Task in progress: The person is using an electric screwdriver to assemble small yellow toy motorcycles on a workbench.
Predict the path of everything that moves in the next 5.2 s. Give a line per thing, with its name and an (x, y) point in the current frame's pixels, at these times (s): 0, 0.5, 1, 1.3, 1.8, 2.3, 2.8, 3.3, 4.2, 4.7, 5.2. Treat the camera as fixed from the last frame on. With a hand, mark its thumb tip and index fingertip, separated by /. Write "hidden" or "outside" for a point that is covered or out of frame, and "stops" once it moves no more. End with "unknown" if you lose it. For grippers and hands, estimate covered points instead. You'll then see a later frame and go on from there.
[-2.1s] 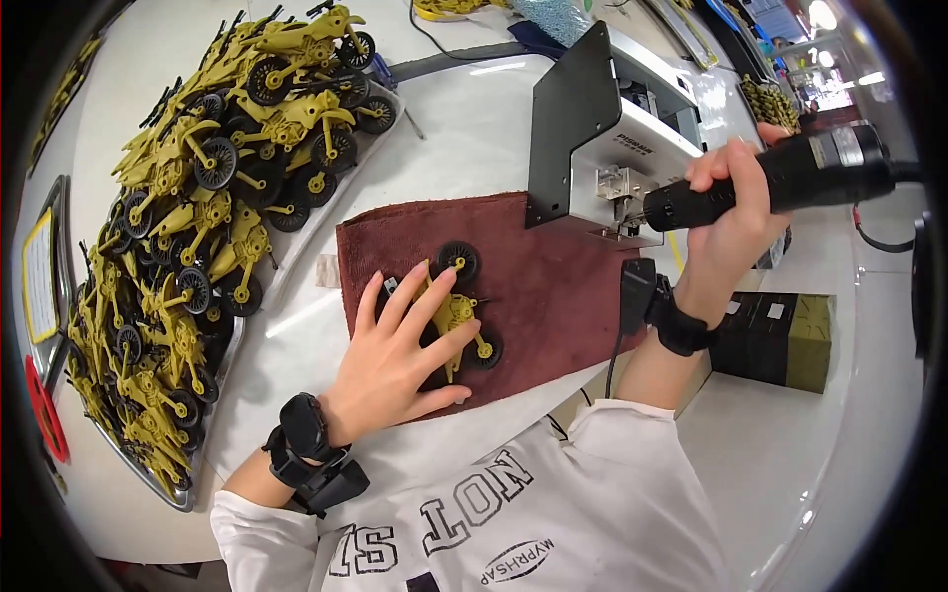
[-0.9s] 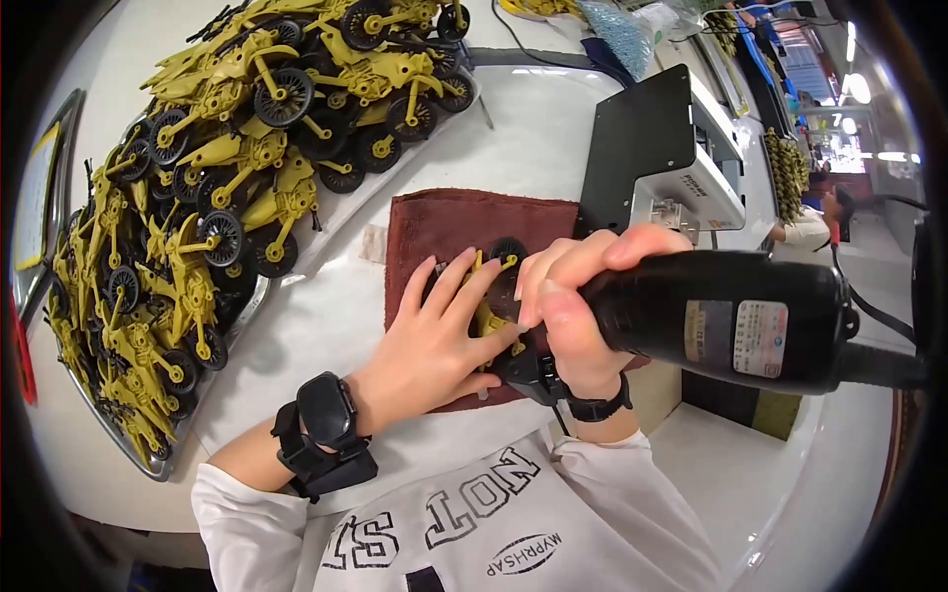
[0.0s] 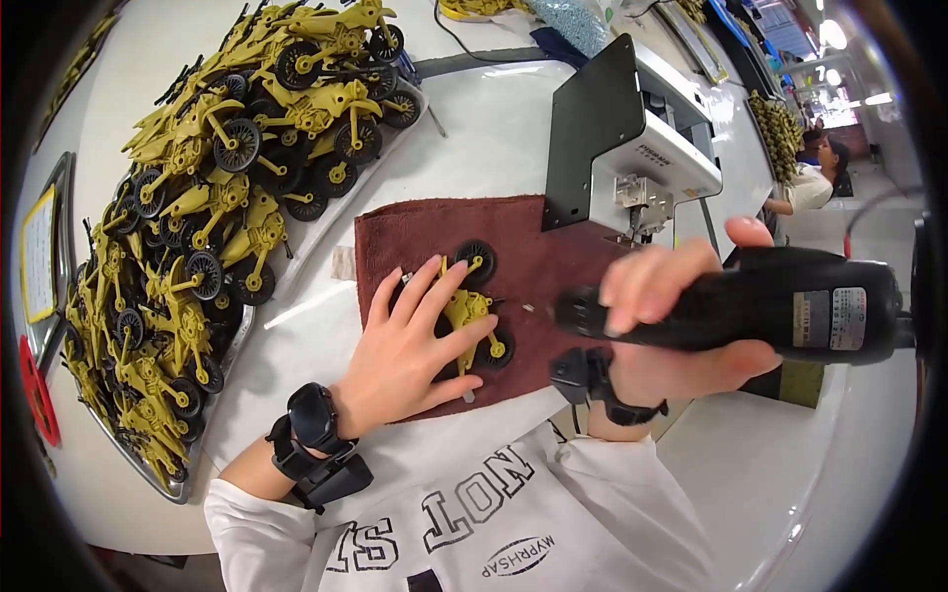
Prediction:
black electric screwdriver: (733, 308) (642, 189) (673, 287) (735, 314) (669, 271) (695, 336) (701, 357) (708, 363) (801, 275) (744, 330) (674, 336)
yellow toy motorcycle: (467, 311) (464, 311) (472, 312) (458, 331) hidden hidden hidden hidden hidden hidden hidden
yellow toy motorcycle: hidden hidden hidden hidden hidden (91, 357) (230, 418) (456, 302) (474, 316) stops
left hand: (473, 380)/(486, 325) (473, 383)/(487, 325) (473, 367)/(486, 283) (463, 382)/(483, 295) outside (109, 411)/(66, 341) (246, 484)/(171, 392) (475, 396)/(453, 284) (450, 376)/(472, 282) (456, 374)/(469, 273) (460, 376)/(468, 279)
right hand: (780, 350)/(723, 188) (620, 213)/(587, 127) (663, 318)/(661, 209) (771, 331)/(756, 239) (643, 259)/(662, 207) (715, 329)/(713, 275) (742, 363)/(729, 305) (747, 372)/(733, 314) (843, 291)/(819, 215) (779, 355)/(757, 244) (688, 394)/(666, 236)

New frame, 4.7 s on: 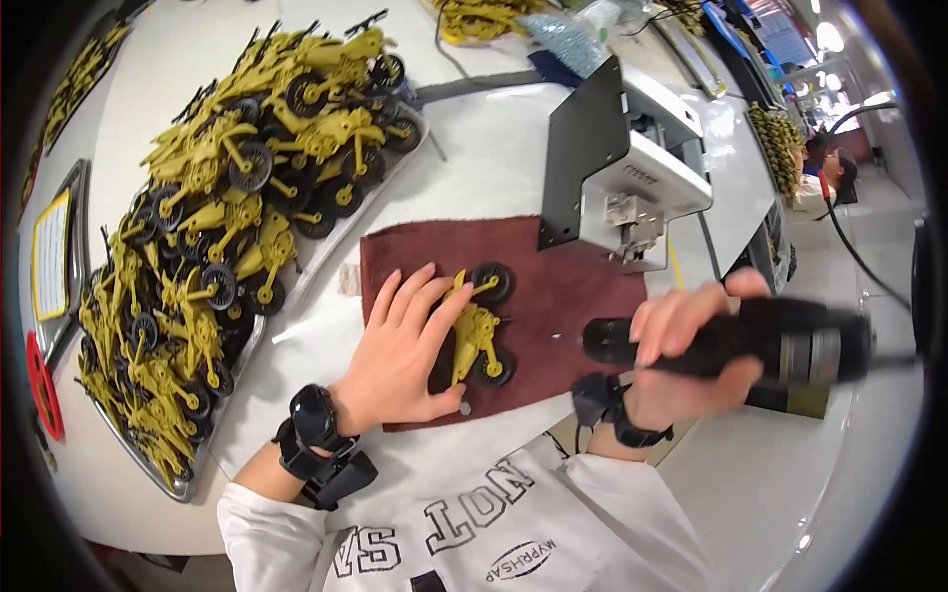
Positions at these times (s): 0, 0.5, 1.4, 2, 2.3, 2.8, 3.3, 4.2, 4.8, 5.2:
black electric screwdriver: (729, 339) (652, 345) (769, 346) (695, 365) (626, 321) (589, 294) (582, 299) (597, 301) (559, 335) (591, 318)
right hand: (764, 363)/(742, 253) (665, 400)/(645, 250) (829, 378)/(819, 265) (717, 442)/(715, 272) (586, 381)/(579, 209) (525, 327)/(565, 195) (542, 349)/(563, 198) (543, 327)/(561, 195) (457, 375)/(527, 207) (456, 320)/(489, 257)

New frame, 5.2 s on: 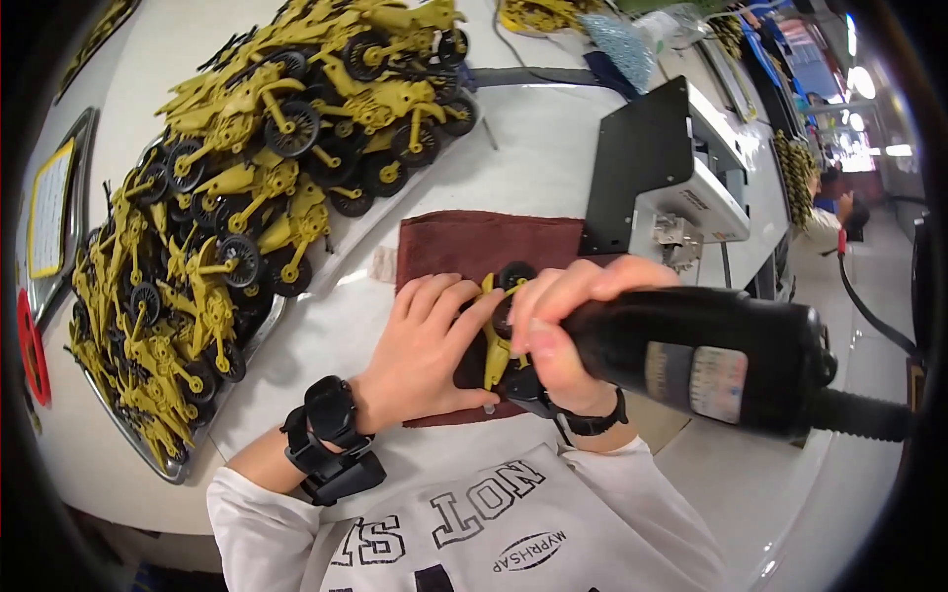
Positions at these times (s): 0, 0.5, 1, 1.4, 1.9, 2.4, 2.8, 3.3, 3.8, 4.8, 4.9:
black electric screwdriver: (667, 348) (813, 285) (735, 297) (708, 265) (703, 285) (702, 308) (695, 275) (693, 255) (756, 322) (771, 331) (777, 346)
yellow toy motorcycle: (496, 334) (501, 331) (502, 330) (503, 331) (504, 331) (505, 331) (505, 331) (509, 331) (518, 341) (500, 336) (501, 336)
left hand: (488, 390)/(500, 293) (482, 391)/(497, 293) (489, 399)/(501, 299) (489, 396)/(503, 299) (490, 399)/(502, 299) (489, 398)/(503, 299) (489, 398)/(503, 299) (488, 393)/(506, 304) (491, 397)/(511, 314) stops
right hand: (523, 330)/(583, 276) (858, 331)/(825, 219) (797, 388)/(732, 194) (771, 354)/(677, 168) (745, 404)/(686, 185) (763, 400)/(702, 200) (757, 375)/(677, 178) (749, 351)/(653, 193) (821, 402)/(803, 229) (815, 404)/(792, 265) (819, 416)/(805, 270)

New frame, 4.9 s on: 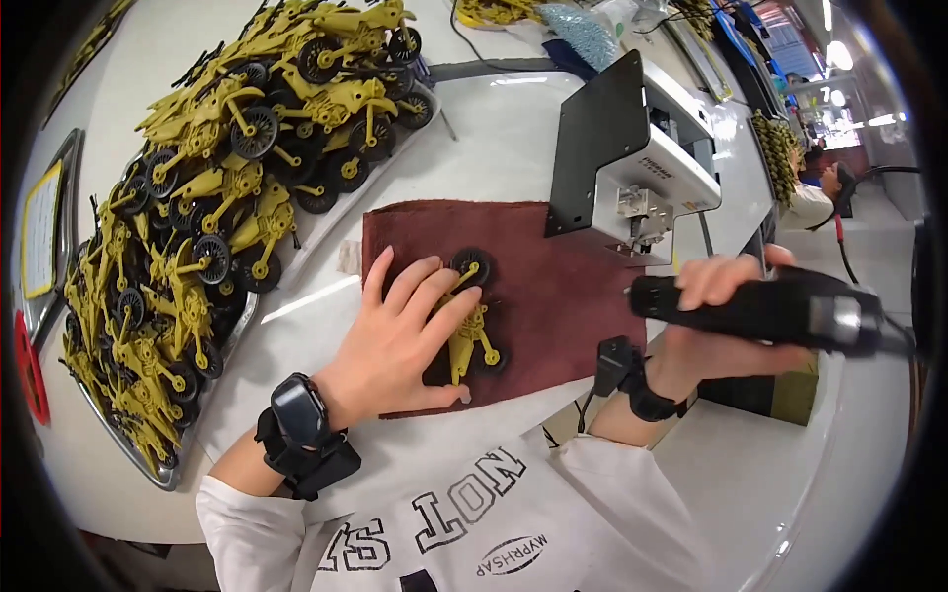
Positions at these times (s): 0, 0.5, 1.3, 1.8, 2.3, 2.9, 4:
black electric screwdriver: (755, 308) (760, 259) (651, 374) (644, 379) (759, 234) (615, 440) (666, 314)
yellow toy motorcycle: (467, 323) (467, 316) (473, 320) (464, 314) (460, 311) (469, 310) (313, 381)
left hand: (459, 386)/(477, 292) (462, 385)/(471, 291) (461, 383)/(473, 293) (460, 384)/(488, 311) (458, 381)/(484, 311) (460, 379)/(488, 309) (316, 461)/(340, 400)
right hand: (811, 378)/(777, 226) (828, 312)/(764, 204) (696, 459)/(634, 309) (646, 474)/(603, 323) (827, 296)/(763, 182) (644, 534)/(605, 380) (709, 336)/(683, 247)

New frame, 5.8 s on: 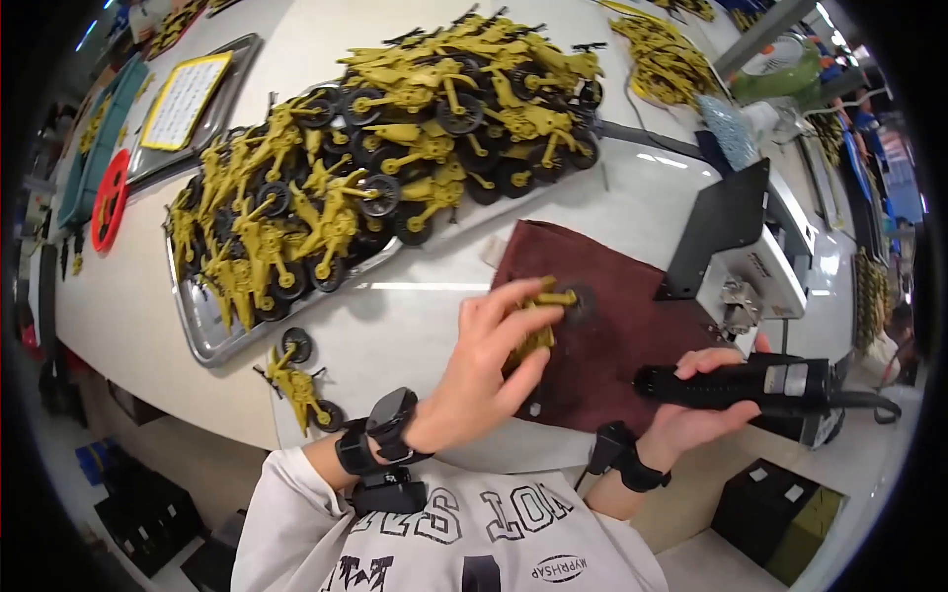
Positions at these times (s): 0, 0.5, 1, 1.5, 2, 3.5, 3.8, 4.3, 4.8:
black electric screwdriver: (733, 385) (741, 371) (741, 365) (742, 368) (734, 361) (838, 352) (746, 475) (696, 445) (800, 435)
yellow toy motorcycle: (530, 329) (549, 337) (562, 335) (575, 344) (577, 354) (579, 352) (583, 352) (576, 348) (574, 349)
left hand: (529, 365)/(549, 308) (509, 392)/(567, 320) (506, 383)/(580, 328) (560, 419)/(581, 350) (562, 396)/(589, 329) (551, 407)/(577, 325) (550, 402)/(583, 324) (547, 401)/(585, 327) (541, 397)/(580, 329)
right hand: (763, 419)/(758, 335) (768, 395)/(760, 324) (761, 379)/(757, 318) (762, 380)/(759, 320) (760, 371)/(759, 319) (866, 383)/(853, 307) (750, 554)/(797, 408) (659, 523)/(717, 398) (821, 519)/(851, 395)

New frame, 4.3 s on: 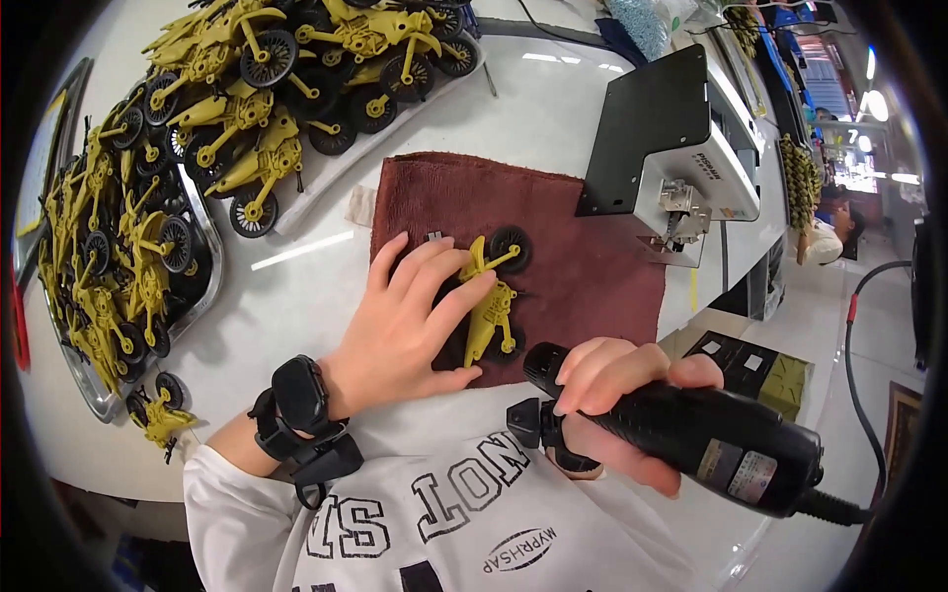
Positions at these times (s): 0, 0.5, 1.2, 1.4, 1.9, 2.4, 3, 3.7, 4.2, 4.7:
black electric screwdriver: (674, 423) (788, 379) (669, 473) (644, 483) (623, 492) (831, 304) (684, 444) (699, 383) (830, 342) (818, 272)
left hand: (472, 368)/(493, 275) (463, 365)/(487, 279) (471, 368)/(490, 276) (471, 367)/(492, 276) (473, 370)/(494, 279) (468, 365)/(489, 279) (471, 369)/(487, 279) (477, 374)/(486, 285) (464, 375)/(463, 290) (467, 373)/(464, 282)
right hand: (646, 513)/(693, 363) (821, 471)/(844, 335) (663, 564)/(710, 438) (615, 564)/(640, 445) (550, 553)/(590, 420) (871, 354)/(859, 256) (670, 541)/(733, 388) (623, 454)/(658, 299) (844, 416)/(865, 298) (849, 329)/(817, 229)

